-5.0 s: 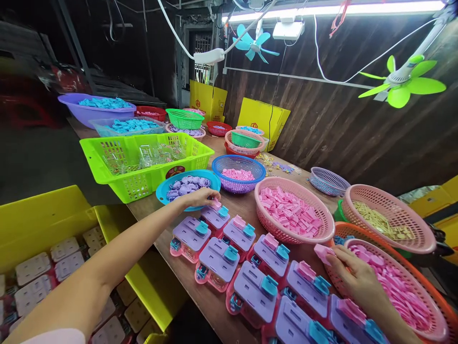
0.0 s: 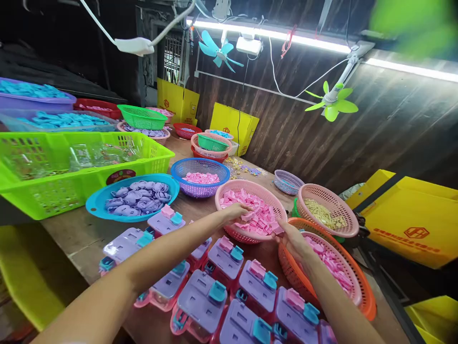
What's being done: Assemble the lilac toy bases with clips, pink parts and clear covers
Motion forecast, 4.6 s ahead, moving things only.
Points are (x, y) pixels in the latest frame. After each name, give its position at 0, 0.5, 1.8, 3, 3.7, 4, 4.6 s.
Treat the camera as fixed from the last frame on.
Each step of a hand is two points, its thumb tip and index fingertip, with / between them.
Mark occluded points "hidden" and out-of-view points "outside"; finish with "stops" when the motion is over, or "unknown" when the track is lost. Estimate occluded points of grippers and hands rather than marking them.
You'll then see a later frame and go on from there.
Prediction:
pink rectangular clip: (247, 214) (154, 229) (133, 239) (133, 232) stops
pink rectangular clip: (278, 227) (239, 267) (164, 258) (164, 251) (166, 258) stops
left hand: (250, 215)/(254, 213) (165, 222)/(171, 221) (135, 239)/(135, 241) (156, 257)/(157, 259) (226, 211)/(229, 210) (231, 207)/(232, 206) (213, 233)/(219, 228)
right hand: (278, 219)/(272, 225) (244, 266)/(237, 264) (172, 255)/(170, 260) (165, 255)/(168, 255) (241, 220)/(245, 219) (241, 214)/(245, 218) (255, 267)/(259, 278)

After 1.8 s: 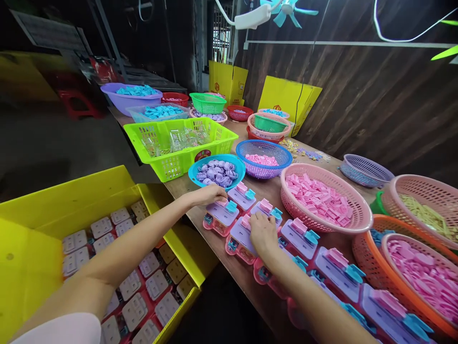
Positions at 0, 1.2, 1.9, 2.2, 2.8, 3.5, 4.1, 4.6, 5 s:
pink rectangular clip: hidden hidden hidden hidden (295, 211) (277, 221) (286, 217) (307, 239) (336, 270)
pink rectangular clip: hidden hidden hidden hidden (337, 246) (325, 285) (323, 284) (326, 287) (326, 287)
left hand: (227, 202)/(226, 203) (243, 219)/(244, 220) (295, 190)/(298, 190) (300, 188)/(300, 187) (298, 209)/(301, 205) (293, 231)/(288, 231) (276, 225)/(283, 227) (283, 221)/(287, 224) (337, 272)/(337, 258)
right hand: (255, 219)/(250, 223) (250, 218)/(250, 219) (307, 202)/(310, 201) (308, 196)/(313, 201) (347, 250)/(350, 261) (334, 283)/(334, 297) (332, 284)/(331, 294) (350, 284)/(343, 290) (348, 274)/(329, 265)

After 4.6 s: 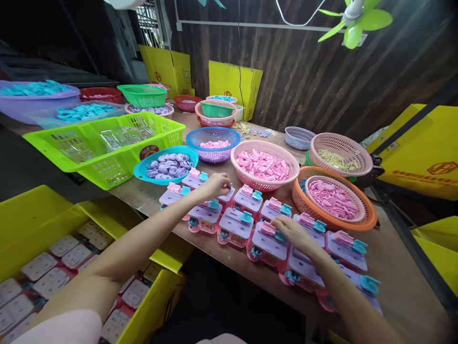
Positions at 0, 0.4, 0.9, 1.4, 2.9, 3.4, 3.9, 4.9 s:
pink rectangular clip: (243, 198) (257, 210) (260, 221) (236, 243) (235, 200) (234, 207) stops
left hand: (227, 191)/(231, 192) (254, 210)/(256, 202) (255, 222)/(257, 210) (235, 244)/(246, 228) (240, 202)/(238, 198) (238, 206)/(232, 210) (238, 210)/(231, 211) (257, 174)/(261, 174)
right hand: (276, 219)/(275, 225) (262, 209)/(256, 209) (266, 229)/(264, 220) (246, 249)/(233, 235) (307, 229)/(308, 226) (306, 231)/(305, 233) (307, 230)/(303, 231) (272, 180)/(268, 177)

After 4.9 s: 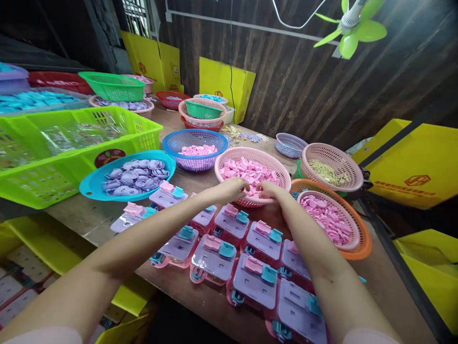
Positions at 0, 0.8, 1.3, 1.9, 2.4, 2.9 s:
pink rectangular clip: hidden (323, 216) (334, 297) (295, 283) (295, 289) hidden
pink rectangular clip: hidden (273, 191) (303, 271) (282, 266) (287, 284) (335, 314)
left hand: (244, 194)/(248, 193) (283, 202)/(284, 199) (335, 303)/(330, 287) (292, 286)/(293, 281) (292, 298)/(301, 296) outside/(352, 337)
right hand: (262, 197)/(257, 193) (324, 220)/(321, 217) (349, 316)/(339, 308) (302, 284)/(303, 294) (301, 286)/(298, 293) (371, 343)/(344, 321)

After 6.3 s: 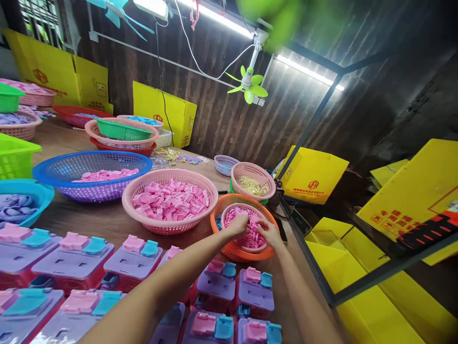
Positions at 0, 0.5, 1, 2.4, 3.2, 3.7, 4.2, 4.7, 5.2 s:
pink round cap: hidden (241, 213) (234, 259) (229, 282) (229, 288) stops
pink round cap: hidden (261, 223) (281, 278) (271, 294) (271, 296) (270, 295) (269, 300) stops
pink round cap: hidden hidden hidden hidden hidden hidden hidden (238, 223) (178, 249)
pink round cap: hidden hidden hidden hidden hidden hidden hidden (261, 231) (200, 276)
left hand: (249, 231)/(251, 224) (253, 218)/(250, 222) (240, 268)/(240, 262) (228, 287)/(228, 289) (223, 293)/(227, 301) (219, 295)/(213, 300) unknown
right hand: (256, 226)/(255, 223) (260, 224)/(258, 219) (286, 278)/(282, 270) (277, 305)/(270, 295) (277, 304)/(268, 295) (279, 310)/(269, 298) (257, 233)/(260, 237) (256, 230)/(259, 230) (200, 277)/(199, 274)

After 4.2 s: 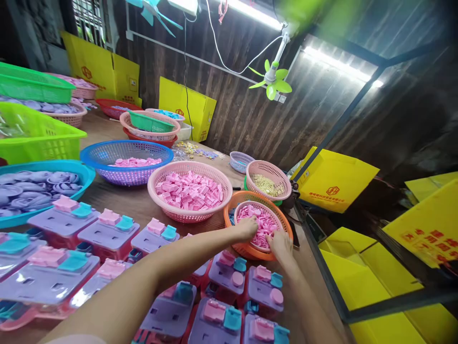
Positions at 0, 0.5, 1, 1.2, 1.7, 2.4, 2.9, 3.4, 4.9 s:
pink round cap: hidden (250, 219) (192, 236) (167, 239) (165, 246) (169, 242) (171, 242) hidden (199, 263)
pink round cap: hidden (272, 230) (213, 263) (196, 263) (198, 265) (197, 265) (198, 264) (196, 266) hidden
right hand: (268, 231)/(271, 236) (268, 228)/(271, 229) (212, 265)/(211, 262) (198, 267)/(194, 267) (201, 275)/(194, 274) (200, 273)/(196, 275) (200, 273)/(197, 273) (202, 274)/(194, 268) (259, 224)/(250, 221)

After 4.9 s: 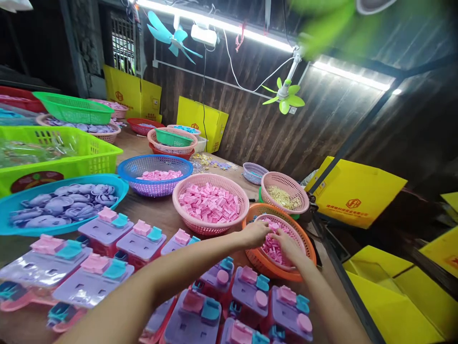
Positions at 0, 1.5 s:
left hand: (263, 237)/(270, 236) (92, 236)/(107, 227)
right hand: (280, 239)/(271, 235) (159, 254)/(164, 251)

